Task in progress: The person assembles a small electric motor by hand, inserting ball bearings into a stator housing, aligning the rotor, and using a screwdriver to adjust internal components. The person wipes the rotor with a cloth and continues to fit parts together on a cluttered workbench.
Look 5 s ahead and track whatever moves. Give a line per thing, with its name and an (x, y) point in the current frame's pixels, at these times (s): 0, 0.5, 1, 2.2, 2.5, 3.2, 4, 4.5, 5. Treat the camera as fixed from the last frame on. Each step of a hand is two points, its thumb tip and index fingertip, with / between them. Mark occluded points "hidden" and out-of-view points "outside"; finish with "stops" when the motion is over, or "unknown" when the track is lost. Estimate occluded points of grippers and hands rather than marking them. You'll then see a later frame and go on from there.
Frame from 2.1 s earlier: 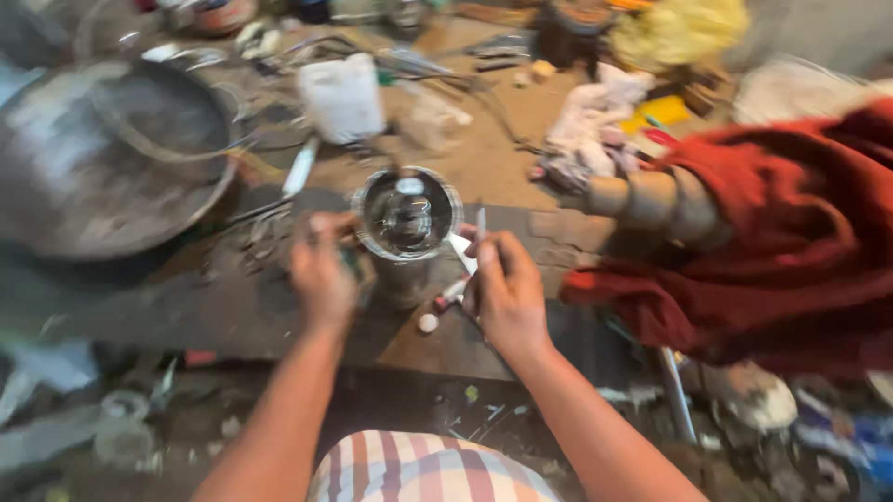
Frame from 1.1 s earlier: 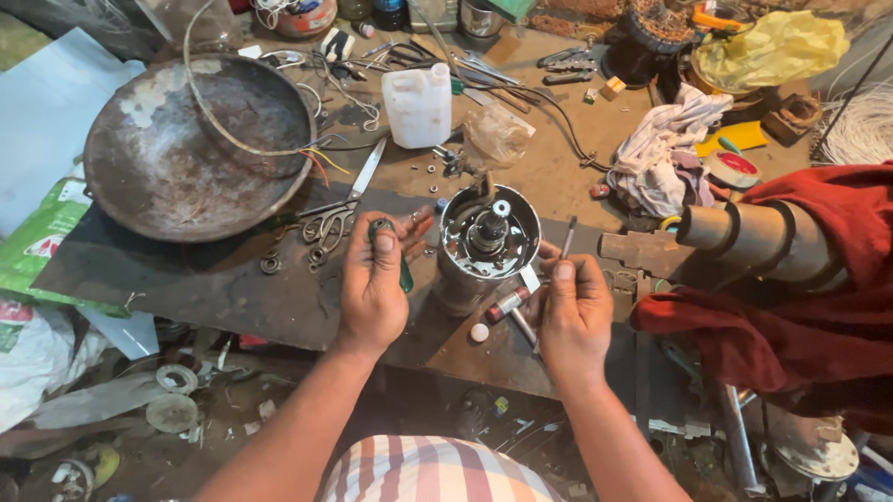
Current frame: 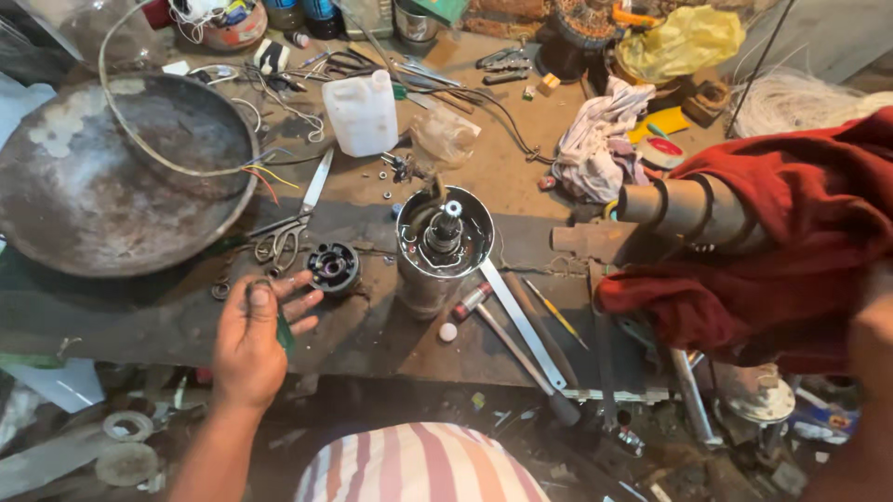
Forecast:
red cloth: (788, 251) (810, 321) (692, 474) (593, 347) (599, 343) (593, 302) (581, 339) (651, 362) (674, 400)
green screwdriver handle: (276, 321) (282, 243) (352, 214) (343, 217) stops
cylindrical steel motor housing with rotor: (442, 240) (442, 240) (442, 240) (466, 268) (459, 273) (444, 259) (439, 248) stops
left hand: (256, 288)/(279, 288) (268, 209)/(292, 216) (364, 221)/(359, 207) (336, 258)/(344, 250) (402, 247)/(427, 245) (382, 200)/(442, 206) (387, 334)/(404, 344) (492, 459)/(490, 445) outside
right hand: (773, 211)/(801, 161) (771, 243)/(805, 183) outside/(689, 453) (474, 320)/(475, 305) (461, 332)/(461, 310) (521, 309)/(494, 269) (561, 367)/(556, 351) (557, 410)/(565, 392) (647, 481)/(688, 461)

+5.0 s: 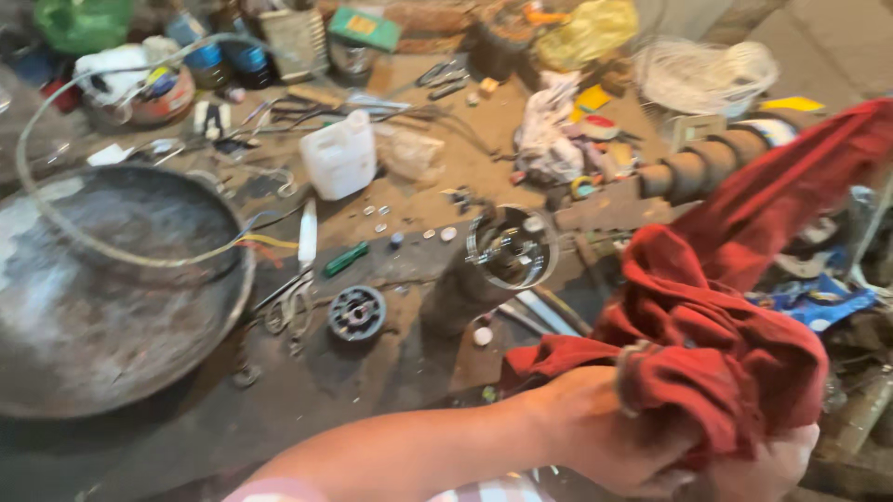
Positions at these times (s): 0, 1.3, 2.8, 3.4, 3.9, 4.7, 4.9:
red cloth: (705, 321) (622, 68) (540, 165) stops
green screwdriver handle: (346, 258) (346, 258) (346, 258) (346, 258) (346, 258) (363, 245) (436, 314)
yellow screwdriver shaft: hidden hidden hidden (569, 294) (566, 283) (705, 331) (746, 291)
left hand: (692, 475)/(725, 431) (317, 401)/(269, 386) (315, 336)/(291, 307) (307, 347)/(279, 319) (318, 323)/(293, 300) (366, 254)/(355, 232) (421, 336)/(423, 304)
right hand: (726, 387)/(749, 360) (620, 162)/(622, 116) (614, 397)/(602, 377) (563, 314)/(567, 311) (572, 318)/(577, 319) (657, 376)/(664, 345) (660, 344)/(675, 322)

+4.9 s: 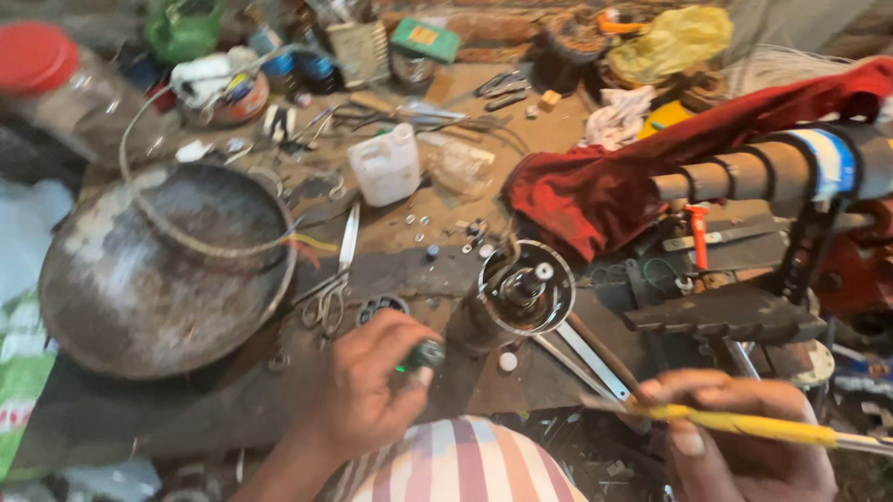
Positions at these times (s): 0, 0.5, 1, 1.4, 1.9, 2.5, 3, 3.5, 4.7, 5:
green screwdriver handle: (423, 357) (454, 400) (486, 429) (583, 395) (607, 378) stops
yellow screwdriver shaft: (746, 425) (569, 412) (575, 410) (691, 391) (593, 338) (581, 344) stops
round black motor end cap: (382, 312) (382, 312) (382, 312) (382, 312) (388, 318) (388, 318) (389, 305) (391, 313) (444, 221) (449, 224)
left hand: (420, 368)/(426, 336) (450, 416)/(463, 375) (485, 442)/(507, 412) (476, 389)/(476, 349) (407, 351)/(358, 299) (408, 340)/(368, 303) (406, 317)/(360, 292) (373, 284)/(371, 296) (432, 246)/(416, 207) (442, 247)/(424, 212)
right hand: (683, 425)/(704, 403) (560, 397)/(575, 367) (554, 429)/(545, 396) (621, 400)/(626, 363) (599, 371)/(611, 355) (593, 343)/(606, 318) (584, 358)/(584, 335) (582, 365)/(587, 351) (497, 241)/(497, 211) (494, 245)/(499, 219)

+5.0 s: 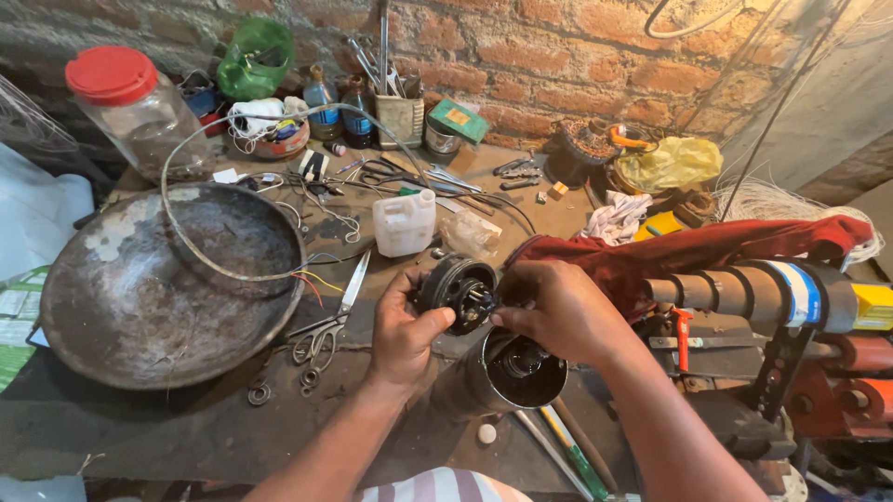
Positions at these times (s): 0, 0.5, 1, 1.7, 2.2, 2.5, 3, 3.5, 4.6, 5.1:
round black motor end cap: (458, 293) (462, 292) (465, 298) (463, 299) (460, 301) (461, 299) (460, 302) (475, 294) (493, 284) (486, 284)
left hand: (448, 313)/(437, 278) (461, 318)/(449, 282) (467, 323)/(457, 286) (460, 321)/(452, 287) (473, 321)/(451, 287) (466, 315)/(449, 289) (457, 321)/(445, 288) (467, 325)/(459, 278) (496, 329)/(489, 265) (497, 313)/(486, 263)
right hand: (498, 320)/(506, 298) (496, 325)/(504, 305) (494, 323)/(502, 301) (492, 324)/(501, 306) (489, 318)/(499, 301) (496, 307)/(493, 298) (486, 307)/(490, 286) (500, 311)/(483, 249) (516, 304)/(506, 246) (506, 309)/(491, 256)

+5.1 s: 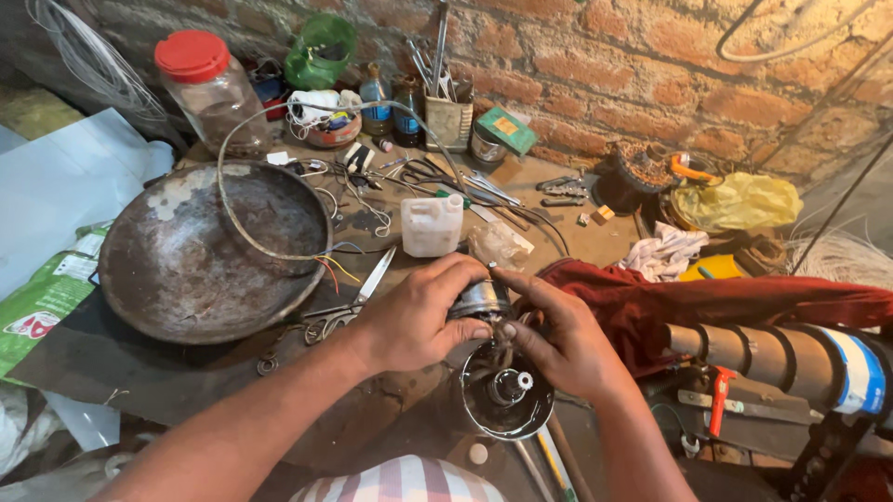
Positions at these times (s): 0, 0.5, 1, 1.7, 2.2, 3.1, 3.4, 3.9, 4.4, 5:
round black motor end cap: (480, 300) (475, 313) (473, 313) (473, 306) (472, 302) (467, 301) (470, 298) (475, 304) (476, 317) (457, 319)
left hand: (489, 332)/(488, 278) (496, 305)/(491, 276) (502, 303)/(495, 278) (510, 298)/(489, 280) (508, 294)/(489, 279) (509, 294)/(494, 276) (504, 290)/(492, 276) (485, 316)/(481, 274) (485, 323)/(477, 278) (454, 333)/(454, 292)
right hand: (506, 330)/(500, 272) (516, 312)/(503, 279) (522, 313)/(526, 301) (524, 306)/(528, 294) (520, 308)/(532, 298) (513, 303)/(522, 296) (517, 300)/(524, 293) (505, 322)/(514, 312) (503, 324)/(511, 320) outside

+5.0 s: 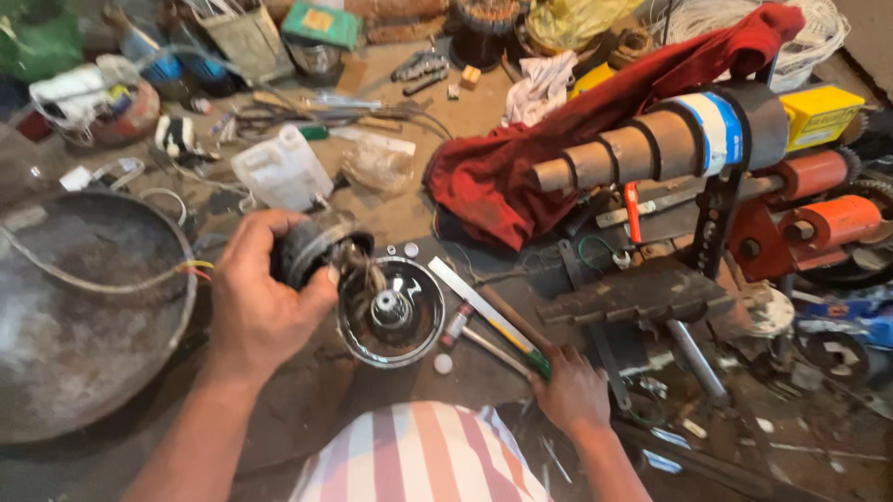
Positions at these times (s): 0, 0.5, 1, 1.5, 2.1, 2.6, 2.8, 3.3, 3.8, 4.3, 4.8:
green screwdriver handle: (540, 365) (547, 367) (543, 378) (535, 371) (529, 351) (539, 358) (532, 362) (518, 354) (529, 351) (564, 343) (588, 333)
yellow screwdriver shaft: (512, 336) (516, 332) (463, 322) (457, 317) (458, 312) (457, 313) (452, 316) (453, 319) (473, 315) (514, 307) (545, 302)
round black motor end cap: (321, 251) (321, 251) (325, 252) (329, 252) (331, 250) (330, 249) (329, 251) (330, 252) (330, 244) (329, 237) (330, 232)
left hand: (326, 266)/(302, 225) (323, 276)/(296, 234) (329, 279)/(301, 236) (329, 280)/(300, 235) (329, 281)/(304, 234) (328, 280)/(306, 234) (326, 282)/(304, 235) (326, 282)/(306, 236) (333, 275)/(303, 224) (344, 270)/(304, 215) (345, 267)/(304, 214)
right hand: (533, 374)/(545, 347) (551, 370)/(559, 362) (539, 392)/(534, 354) (531, 385)/(524, 345) (546, 370)/(526, 342) (534, 370)/(525, 333) (525, 377)/(516, 337) (527, 373)/(516, 344) (544, 360)/(537, 324) (564, 349)/(557, 323) (579, 328)/(579, 296)

